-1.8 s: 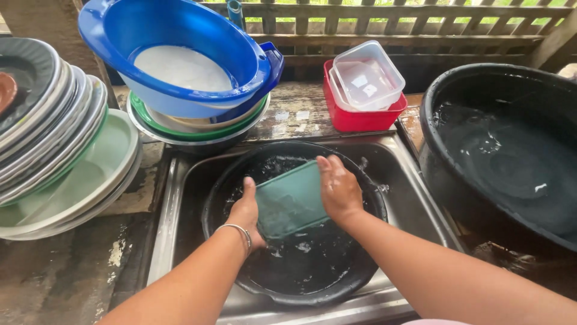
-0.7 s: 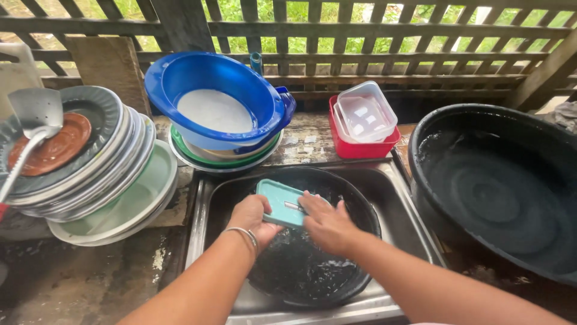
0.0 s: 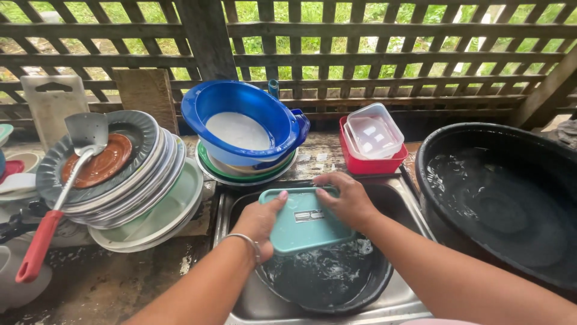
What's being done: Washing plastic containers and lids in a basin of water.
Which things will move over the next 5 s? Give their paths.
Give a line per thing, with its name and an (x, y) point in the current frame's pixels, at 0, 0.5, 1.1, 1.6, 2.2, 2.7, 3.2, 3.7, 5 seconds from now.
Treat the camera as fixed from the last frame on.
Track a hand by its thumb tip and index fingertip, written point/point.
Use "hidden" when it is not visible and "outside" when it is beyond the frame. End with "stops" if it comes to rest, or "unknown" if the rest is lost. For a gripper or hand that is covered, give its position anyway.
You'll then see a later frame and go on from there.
teal rectangular plastic lid: (306, 219) (312, 220) (296, 207) (290, 244) (318, 226) (319, 220) (288, 238) (310, 220) (293, 235)
left hand: (285, 193)/(291, 199) (292, 201)/(292, 204) (274, 196)/(278, 200) (272, 223)/(272, 219) (310, 200)/(319, 202) (281, 213)/(296, 214) (273, 233)/(272, 225) (281, 206)/(294, 207) (276, 213)/(281, 217)
right hand: (319, 191)/(313, 184) (333, 189)/(328, 181) (315, 219)/(327, 196) (332, 222)/(328, 226) (318, 201)/(328, 195) (359, 192)/(345, 196) (340, 221)/(322, 221) (289, 223)/(281, 205) (346, 205)/(347, 209)

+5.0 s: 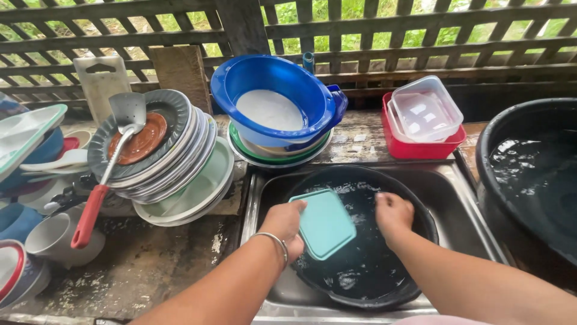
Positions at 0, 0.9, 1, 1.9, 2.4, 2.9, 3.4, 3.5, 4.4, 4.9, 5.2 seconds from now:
teal rectangular plastic lid: (322, 223) (370, 206) (375, 197) (450, 137) (564, 178) outside outside outside outside (568, 224) outside
left hand: (304, 200)/(310, 204) (362, 192)/(368, 188) (361, 191)/(367, 182) (406, 146)/(396, 148) (562, 168)/(531, 157) (547, 160)/(567, 173) outside outside/(571, 197) outside/(562, 168) (555, 205)/(556, 206) (539, 176)/(554, 184)
right hand: (381, 193)/(383, 197) (395, 212)/(371, 179) (396, 215)/(383, 196) (474, 170)/(477, 142) outside outside outside outside outside outside (546, 202)/(539, 187)

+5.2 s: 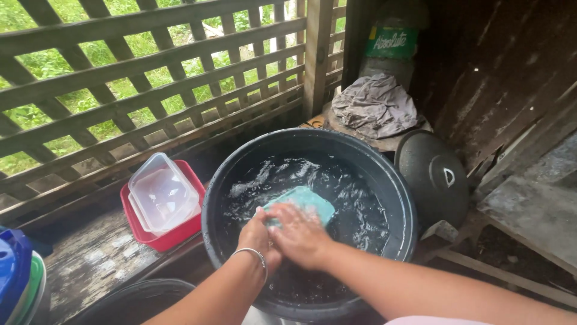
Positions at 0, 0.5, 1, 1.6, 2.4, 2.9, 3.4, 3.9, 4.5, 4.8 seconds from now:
teal rectangular plastic lid: (300, 209) (302, 231) (313, 204) (299, 227) (298, 222) (295, 234) (306, 155) (321, 132) (211, 153) (187, 159)
left hand: (260, 209)/(275, 209) (274, 218)/(256, 224) (269, 182)/(284, 185) (272, 217)/(285, 214) (265, 217)/(270, 221) (270, 253)/(271, 250) (237, 163)/(250, 173) (232, 189)/(239, 190) (133, 243)/(142, 238) (48, 290)/(71, 282)
right hand: (273, 231)/(270, 215) (327, 210)/(333, 214) (355, 170)/(343, 179) (309, 212)/(318, 197) (281, 257)/(277, 215) (335, 248)/(297, 212) (314, 183)/(315, 183) (326, 149)/(326, 154) (214, 156)/(217, 164) (177, 159)/(189, 156)

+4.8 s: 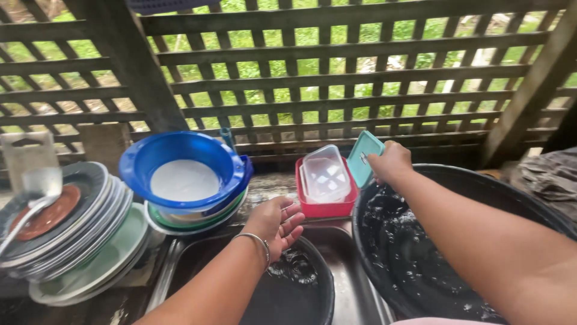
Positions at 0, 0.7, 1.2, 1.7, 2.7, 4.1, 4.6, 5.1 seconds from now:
teal rectangular plastic lid: (366, 159) (335, 175) (321, 181) stops
dark blue plastic lid: (240, 178) (240, 178) (240, 178) (237, 170) (286, 248) (258, 281) (256, 283) (282, 281)
left hand: (286, 200)/(291, 203) (255, 212)/(260, 213) (169, 228)/(177, 228) (112, 244)/(122, 244) (213, 250)/(223, 250) (209, 265)/(231, 273) (210, 259)/(232, 266) (215, 288)/(217, 298)
right hand: (371, 155)/(378, 156) (334, 186)/(346, 161) (250, 188)/(260, 175) (224, 170)/(229, 169) (297, 233)/(301, 229) (218, 294)/(213, 276) (272, 273)/(287, 259) (303, 279)/(301, 271)

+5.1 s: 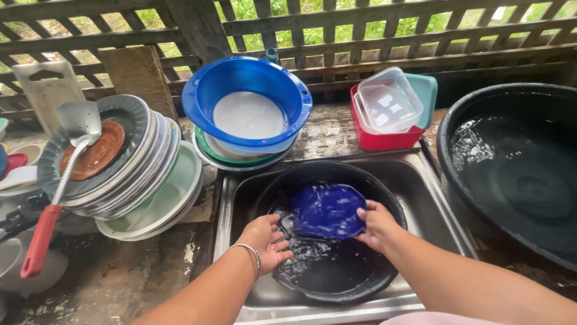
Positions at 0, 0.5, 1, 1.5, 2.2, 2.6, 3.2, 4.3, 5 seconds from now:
dark blue plastic lid: (328, 212) (308, 204) (289, 211) (325, 199) (325, 189) (317, 204) (301, 226) (325, 188) (418, 112)
left hand: (277, 217)/(275, 227) (262, 194)/(273, 201) (277, 213)/(281, 198) (302, 175)/(320, 177) (290, 168)/(308, 167) (284, 167)/(294, 186) (282, 228)/(281, 218) (272, 178)/(290, 175) (394, 107)/(391, 85)
right hand: (359, 210)/(355, 203) (344, 197)/(345, 187) (324, 182)/(309, 186) (302, 179)/(299, 164) (293, 173)/(290, 158) (352, 159)/(349, 178) (351, 229)/(348, 218) (297, 213)/(283, 183) (449, 127)/(445, 117)

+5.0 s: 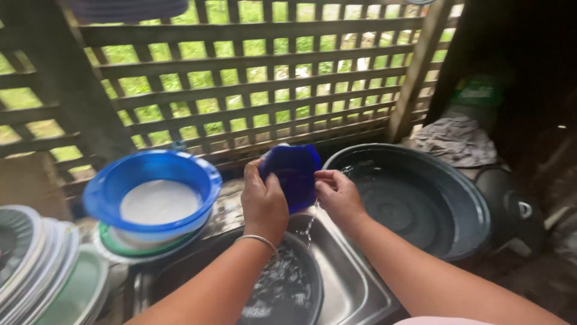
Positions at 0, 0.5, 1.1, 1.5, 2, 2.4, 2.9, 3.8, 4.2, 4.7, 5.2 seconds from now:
dark blue plastic lid: (291, 177) (374, 202) (398, 212) (395, 201) (404, 210) (396, 215) (392, 201) (397, 217) (397, 221) (391, 216) (386, 212)
left hand: (272, 178)/(267, 164) (360, 187)/(353, 176) (373, 198)/(387, 207) (365, 200)/(374, 200) (370, 205)/(380, 208) (378, 205)/(378, 197) (371, 206)/(367, 189) (370, 202)/(378, 201) (372, 204)/(377, 202) (367, 205)/(376, 209) (365, 201)/(375, 206)
right hand: (317, 182)/(313, 176) (403, 215)/(405, 204) (410, 217)/(406, 207) (377, 207)/(369, 197) (381, 215)/(372, 201) (389, 206)/(390, 198) (405, 218)/(400, 220) (381, 212)/(384, 199) (402, 209)/(401, 202) (395, 208)/(390, 199) (388, 206)/(384, 197)

